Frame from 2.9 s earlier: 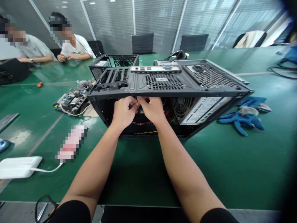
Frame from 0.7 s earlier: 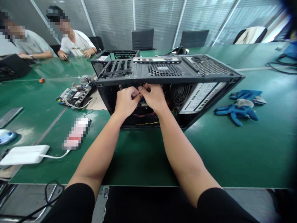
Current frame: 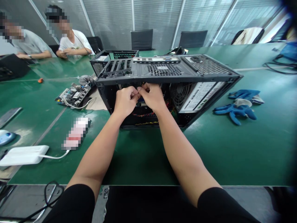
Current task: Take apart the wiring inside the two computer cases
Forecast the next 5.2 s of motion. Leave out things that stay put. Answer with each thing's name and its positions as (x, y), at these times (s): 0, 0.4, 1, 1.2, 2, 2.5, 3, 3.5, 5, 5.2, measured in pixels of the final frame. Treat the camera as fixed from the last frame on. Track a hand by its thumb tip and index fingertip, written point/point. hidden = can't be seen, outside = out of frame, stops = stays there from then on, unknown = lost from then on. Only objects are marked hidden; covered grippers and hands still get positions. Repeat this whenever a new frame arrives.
left hand: (138, 95)/(138, 98) (140, 97)/(138, 98) (139, 96)/(139, 97) (140, 97)/(138, 96) (140, 95)/(139, 97) (138, 95)/(138, 97) (138, 100)/(139, 101) (141, 98)/(142, 101) (144, 98)/(141, 101) (145, 98)/(141, 101)

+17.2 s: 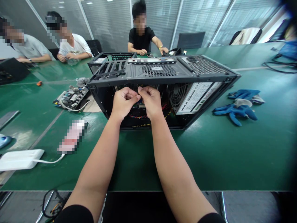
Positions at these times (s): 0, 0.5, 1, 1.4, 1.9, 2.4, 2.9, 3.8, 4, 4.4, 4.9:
bundle of thin colored wires: (139, 95) (140, 95) (139, 96) (138, 95) (138, 97) (139, 95) (139, 97) (139, 97) (139, 98) (138, 98) (140, 103)
right hand: (137, 83)/(141, 94) (138, 84)/(140, 94) (137, 85)/(140, 94) (138, 87)/(140, 94) (136, 85)/(139, 95) (137, 85)/(140, 94) (137, 86)/(140, 94) (137, 84)/(141, 95) (137, 85)/(140, 95) (138, 86)/(140, 95) (144, 106)/(145, 113)

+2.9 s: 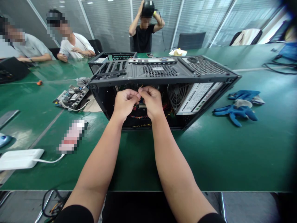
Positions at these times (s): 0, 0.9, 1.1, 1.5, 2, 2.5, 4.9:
black computer case with power supply: (161, 90) (161, 90) (161, 90) (161, 90) (161, 90) (161, 90) (117, 92)
bundle of thin colored wires: (140, 97) (140, 97) (139, 98) (139, 98) (141, 103) stops
left hand: (140, 96)/(140, 97) (141, 96)/(140, 98) (142, 96)/(140, 98) (141, 95)/(138, 97) (138, 96)/(137, 97) (110, 112)/(98, 102) (79, 117)/(83, 116)
right hand: (138, 86)/(141, 94) (138, 84)/(141, 95) (138, 85)/(140, 95) (138, 86)/(141, 95) (145, 106)/(146, 113) (189, 121)/(198, 117) (157, 111)/(158, 111)

